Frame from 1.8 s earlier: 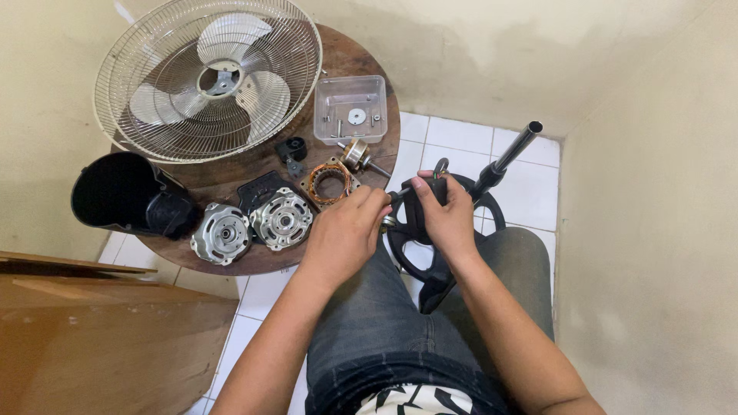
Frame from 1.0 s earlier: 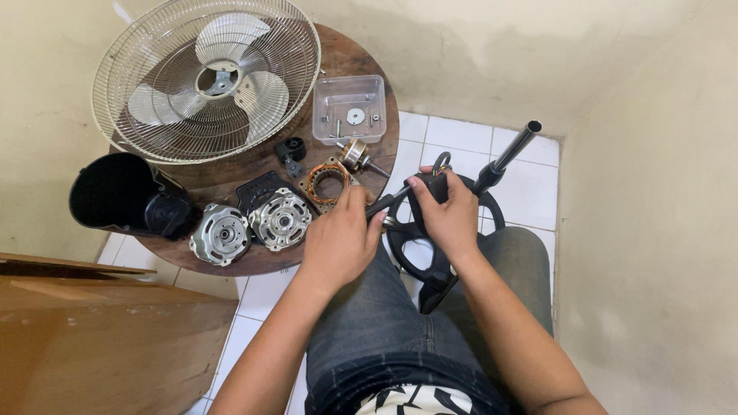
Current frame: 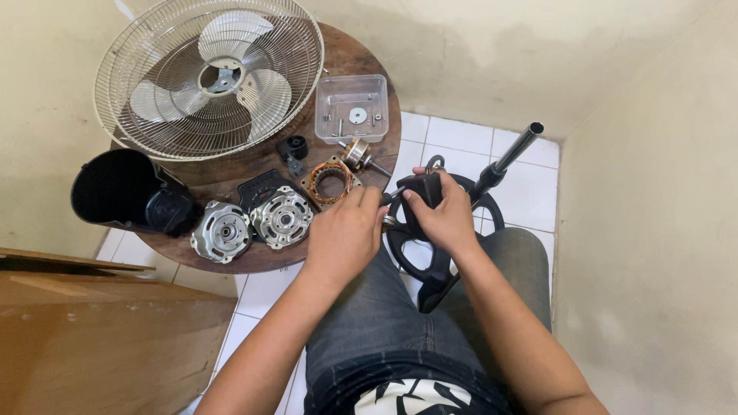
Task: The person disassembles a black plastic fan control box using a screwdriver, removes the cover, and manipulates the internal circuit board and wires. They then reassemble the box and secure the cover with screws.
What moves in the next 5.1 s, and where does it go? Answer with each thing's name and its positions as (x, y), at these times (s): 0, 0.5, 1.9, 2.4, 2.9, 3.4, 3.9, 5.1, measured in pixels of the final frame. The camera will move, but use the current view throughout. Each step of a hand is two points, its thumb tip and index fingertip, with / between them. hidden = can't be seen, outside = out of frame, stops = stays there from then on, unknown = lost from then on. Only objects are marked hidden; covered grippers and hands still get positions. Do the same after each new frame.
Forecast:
black plastic control box cover: hidden hidden (429, 209) (429, 207) (421, 201) stops
left hand: (386, 210)/(373, 203) (382, 200)/(367, 207) (367, 202)/(364, 202) (371, 214)/(365, 202) (380, 219)/(372, 204) (380, 210)/(380, 206) (378, 220)/(385, 192) (389, 215)/(374, 214)
right hand: (408, 192)/(416, 174) (413, 195)/(420, 173) (434, 190)/(421, 164) (434, 186)/(425, 163) (418, 191)/(424, 161) (403, 197)/(421, 162) (404, 196)/(419, 165) (405, 204)/(419, 173)

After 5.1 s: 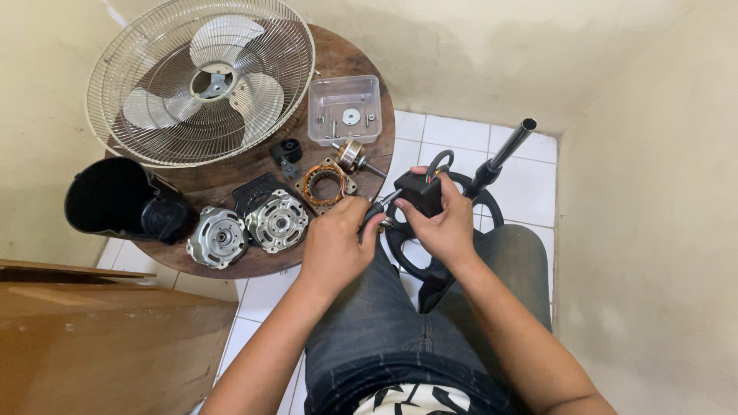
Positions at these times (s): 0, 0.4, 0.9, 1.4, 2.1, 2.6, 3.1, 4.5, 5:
black-handled screwdriver: (376, 209) (378, 205) (376, 208) (377, 205) (379, 203) (375, 208) (380, 209) (379, 188) (380, 188)
left hand: (383, 215)/(367, 214) (376, 209)/(374, 221) (378, 221)/(364, 217) (371, 206)/(360, 215) (380, 210)/(371, 207) (375, 219)/(364, 211) (377, 222)/(366, 207) (371, 197)/(364, 173) (373, 201)/(374, 177)

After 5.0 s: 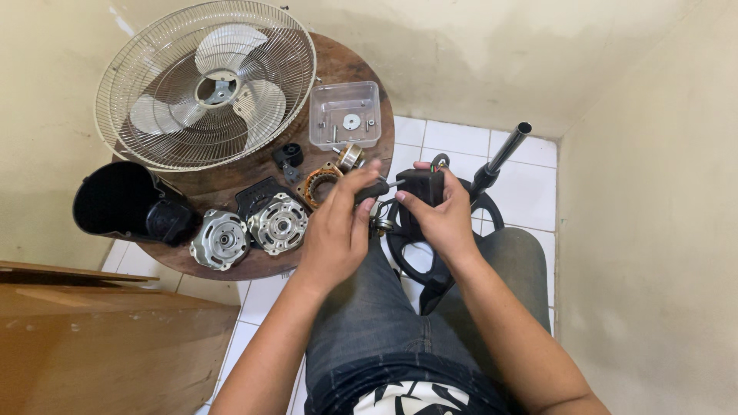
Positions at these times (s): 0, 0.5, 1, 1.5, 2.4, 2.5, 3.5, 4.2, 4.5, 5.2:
black fan control box with circuit board: (421, 194) (419, 191) (418, 192) (415, 190) (417, 189) (417, 189) (419, 186) (425, 180) stops
left hand: (369, 201)/(369, 178) (372, 204)/(376, 180) (370, 196)/(370, 173) (365, 193)/(356, 163) (353, 199)/(352, 177) (353, 203)/(350, 172) (360, 194)/(351, 186) (355, 204)/(359, 180) (343, 200)/(340, 176) (368, 196)/(358, 180)
right hand: (399, 194)/(413, 166) (396, 195)/(410, 167) (394, 195)/(408, 166) (391, 194)/(404, 165) (394, 193)/(407, 163) (394, 192)/(407, 164) (395, 190)/(408, 160) (401, 183)/(416, 152) stops

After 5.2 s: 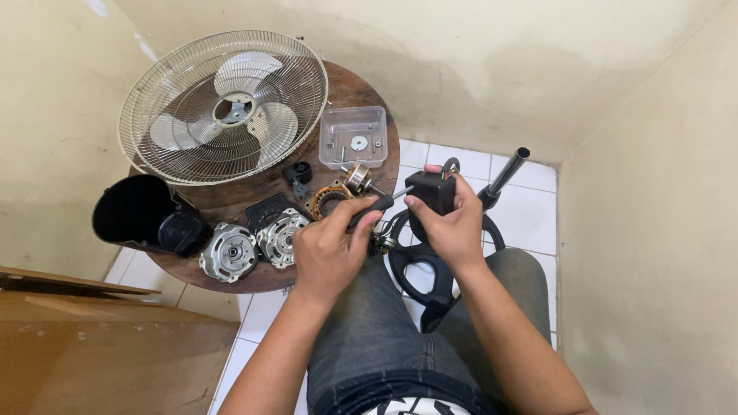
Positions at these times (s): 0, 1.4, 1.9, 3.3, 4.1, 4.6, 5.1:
black-handled screwdriver: (379, 204) (377, 201) (375, 201) (349, 195) (371, 208) (360, 205) (352, 199)
black fan control box with circuit board: (431, 197) (427, 199) (428, 197) (426, 211) (400, 218) (406, 219) (400, 211)
black plastic control box cover: (421, 196) (417, 199) (418, 195) (424, 212) (391, 217) (385, 216) (378, 206)
left hand: (378, 210)/(369, 196) (356, 204)/(367, 184) (367, 201)/(359, 195) (335, 215)/(334, 203) (406, 236)/(374, 210) (399, 233)/(367, 209) (384, 219)/(362, 204)
right hand: (409, 199)/(424, 170) (403, 202)/(419, 172) (406, 200)/(421, 171) (415, 201)/(421, 172) (426, 192)/(396, 178) (430, 188)/(399, 183) (413, 182)/(398, 177)

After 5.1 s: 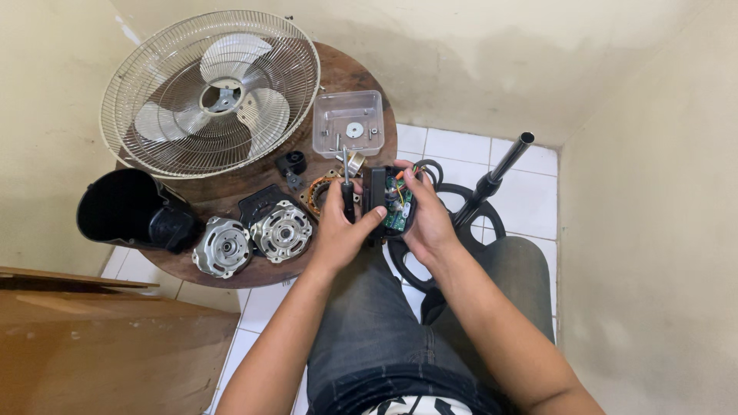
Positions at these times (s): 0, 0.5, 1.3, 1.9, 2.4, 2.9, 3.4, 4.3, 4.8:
black-handled screwdriver: (347, 190) (336, 142) (344, 113) (365, 126) (399, 208) (451, 234) (461, 233) (444, 232) (428, 231)
black fan control box with circuit board: (398, 202) (387, 166) (401, 159) (414, 163) (464, 192) (487, 198) (481, 199) (463, 196) (460, 196)
black plastic control box cover: (375, 197) (358, 147) (354, 121) (344, 123) stops
left hand: (381, 211)/(357, 195) (364, 158)/(346, 146) (360, 137)/(335, 116) (383, 137)/(368, 127) (394, 221)/(400, 192) (439, 245)/(438, 232) (448, 246)/(453, 236) (430, 257)/(435, 236) (426, 242)/(408, 230)
right hand: (411, 171)/(395, 165) (402, 133)/(390, 129) (429, 127)/(401, 127) (431, 156)/(414, 126) (481, 201)/(465, 151) (510, 214)/(493, 152) (508, 216)/(484, 154) (500, 176)/(465, 157) (493, 176)/(462, 159)

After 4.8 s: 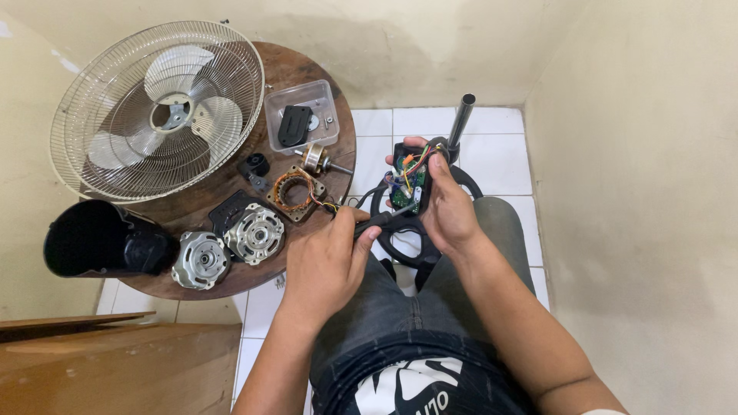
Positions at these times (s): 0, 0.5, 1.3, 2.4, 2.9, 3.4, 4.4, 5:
black-handled screwdriver: (378, 219) (377, 216) (385, 217) (393, 221) (375, 220) (365, 220) (355, 219) (349, 215)
black fan control box with circuit board: (411, 179) (413, 177) (413, 176) (405, 184) (403, 183) (400, 187) stops
left hand: (378, 229)/(360, 221) (371, 223)/(355, 212) (380, 229)/(376, 208) (397, 238)/(388, 212) (375, 226)/(363, 210) (360, 222)/(349, 211) (339, 217)/(331, 210) (330, 214)/(323, 207)
right hand: (436, 154)/(407, 143) (425, 193)/(413, 137) (415, 194)/(414, 135) (440, 196)/(400, 139) (404, 207)/(403, 139) (402, 219)/(398, 141) (403, 215)/(394, 142) (405, 214)/(394, 142)

